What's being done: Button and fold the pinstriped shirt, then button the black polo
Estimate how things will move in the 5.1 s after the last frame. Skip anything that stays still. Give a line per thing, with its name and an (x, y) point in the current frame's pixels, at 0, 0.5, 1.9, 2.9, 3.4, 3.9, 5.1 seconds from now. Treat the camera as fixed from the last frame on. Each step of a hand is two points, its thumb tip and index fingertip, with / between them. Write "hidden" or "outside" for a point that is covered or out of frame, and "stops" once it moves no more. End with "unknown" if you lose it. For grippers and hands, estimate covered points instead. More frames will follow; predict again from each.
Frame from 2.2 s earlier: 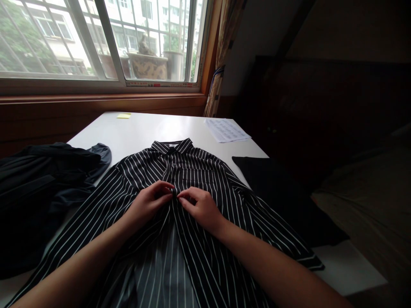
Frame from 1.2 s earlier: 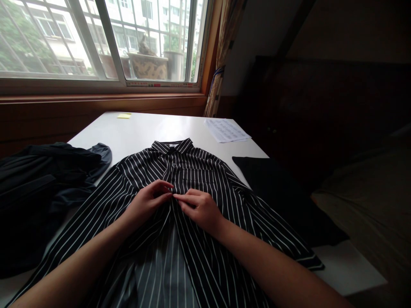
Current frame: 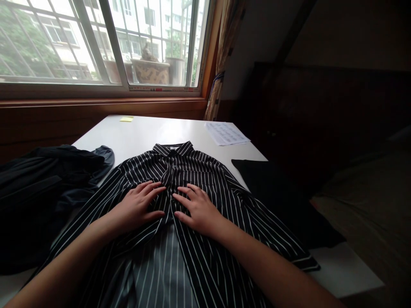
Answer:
black pinstriped shirt: (175, 218) (175, 217) (179, 194) (181, 195) (179, 196) (179, 199) (179, 201)
left hand: (163, 213)/(167, 189) (161, 204)/(165, 186) (159, 208)/(158, 205) (172, 197)/(178, 197) (170, 200)/(173, 200) (170, 201)/(172, 202) (175, 200)/(172, 203)
right hand: (176, 215)/(174, 195) (178, 206)/(177, 187) (183, 178)/(181, 167) (186, 177)/(183, 169) (188, 176)/(184, 171) (181, 186)/(181, 187) (188, 200)/(189, 201)

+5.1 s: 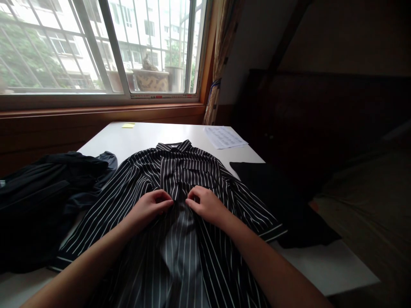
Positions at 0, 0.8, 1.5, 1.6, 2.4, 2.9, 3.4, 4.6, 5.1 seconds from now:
right hand: (188, 201)/(189, 202) (183, 202)/(185, 203) (181, 201)/(182, 201) (181, 202)/(182, 202) (180, 202)/(181, 201) (178, 203)/(179, 196) (180, 201)/(180, 196) (177, 206)/(176, 200) (176, 206)/(176, 201)

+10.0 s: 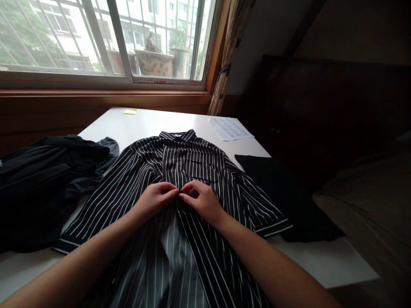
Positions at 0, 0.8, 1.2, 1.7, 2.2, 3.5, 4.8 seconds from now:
left hand: (180, 192)/(180, 195) (180, 192)/(181, 195) (180, 191)/(180, 195) (180, 191)/(180, 194) (179, 190)/(179, 194) (177, 190)/(177, 193) (169, 180)/(175, 170)
right hand: (181, 196)/(183, 193) (180, 196)/(181, 192) (183, 195)/(180, 192) (180, 196)/(183, 192) (182, 194)/(182, 192) (188, 186)/(185, 188) (195, 178)/(194, 168)

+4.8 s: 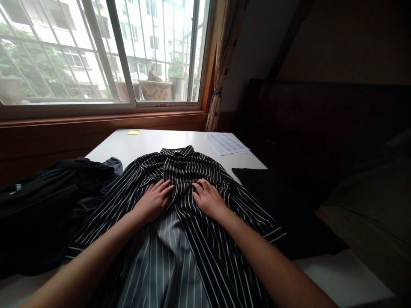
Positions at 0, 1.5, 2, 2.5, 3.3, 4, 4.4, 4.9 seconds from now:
left hand: (170, 196)/(175, 186) (111, 251)/(122, 237) unknown
right hand: (195, 193)/(193, 184) (195, 187)/(194, 179) (195, 187)/(193, 179) (195, 187)/(194, 179) (197, 186)/(194, 179) (192, 230)/(194, 224) (199, 229)/(198, 232) (188, 224)/(192, 228)

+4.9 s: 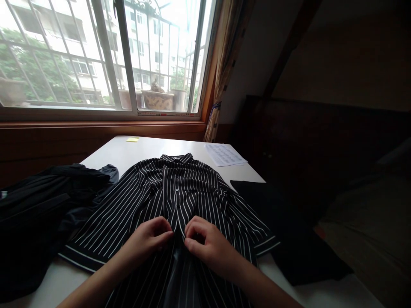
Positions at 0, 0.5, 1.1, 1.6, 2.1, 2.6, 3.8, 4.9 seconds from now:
right hand: (185, 242)/(189, 247) (178, 243)/(180, 240) (181, 243)/(180, 241) (180, 240)/(181, 240) (185, 232)/(184, 231) (187, 233)/(181, 227) (184, 236)/(177, 228) (180, 241)/(174, 226)

